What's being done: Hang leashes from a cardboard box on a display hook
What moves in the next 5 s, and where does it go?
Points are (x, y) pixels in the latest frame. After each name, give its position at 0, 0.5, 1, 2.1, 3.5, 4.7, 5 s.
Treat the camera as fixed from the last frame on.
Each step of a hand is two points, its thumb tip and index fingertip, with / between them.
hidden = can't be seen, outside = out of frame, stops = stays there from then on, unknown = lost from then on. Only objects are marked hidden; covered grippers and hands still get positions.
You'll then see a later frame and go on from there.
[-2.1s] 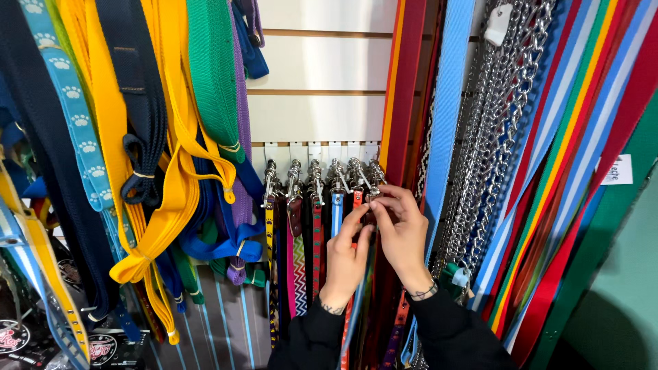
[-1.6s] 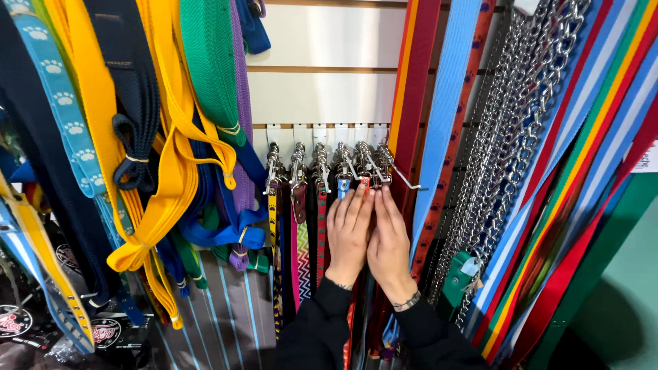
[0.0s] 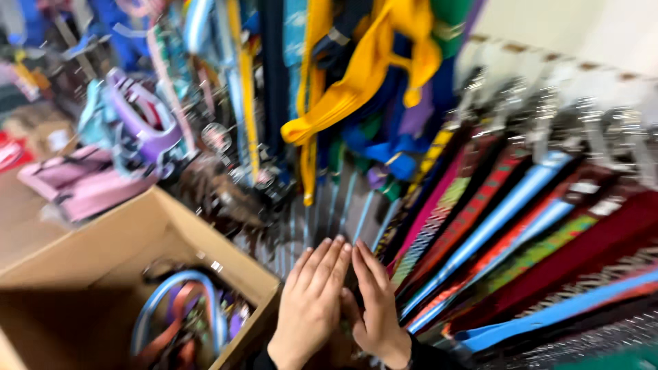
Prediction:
blue and white striped leash: (180, 280) (180, 280) (180, 280) (180, 280) (217, 270) (229, 272) (217, 275)
left hand: (337, 283)/(349, 248) (235, 337)/(234, 296) outside/(154, 359) outside/(147, 363) (148, 281)/(143, 289) (187, 306)/(176, 312) (180, 281)/(180, 276)
right hand: (346, 292)/(354, 250) (260, 313)/(244, 293) (233, 324)/(216, 315) outside (211, 302)/(196, 313) (213, 310)/(196, 326) (219, 311)/(194, 322)

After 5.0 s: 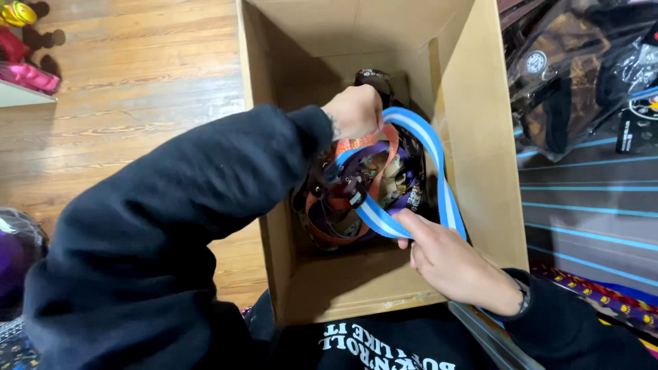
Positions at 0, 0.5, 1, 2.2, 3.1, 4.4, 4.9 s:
blue and white striped leash: (422, 159) (395, 199) (423, 158) (391, 208) (408, 214) outside outside
left hand: (380, 129)/(386, 127) (381, 169)/(390, 165) (363, 125)/(393, 119) (418, 219)/(419, 210) (425, 298)/(436, 289) outside outside
right hand: (421, 243)/(388, 226) (425, 224)/(407, 223) (422, 244)/(414, 241) (456, 175)/(448, 149) (462, 298)/(476, 291) outside outside

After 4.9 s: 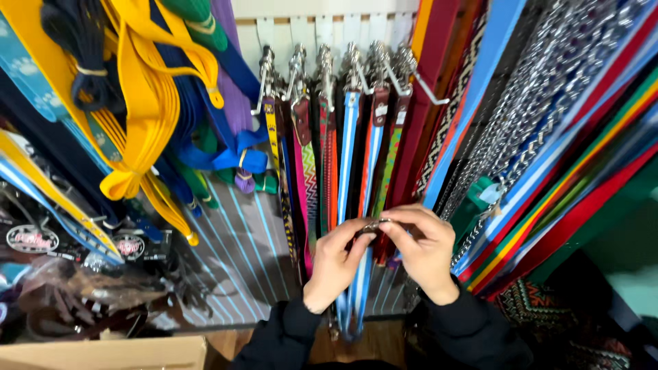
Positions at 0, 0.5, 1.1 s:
blue and white striped leash: (356, 277) (387, 234) (378, 216)
left hand: (371, 235)/(375, 224) (396, 169)/(393, 145) (390, 134)/(393, 102)
right hand: (384, 223)/(384, 216) (412, 134)/(426, 110) (399, 109)/(407, 91)

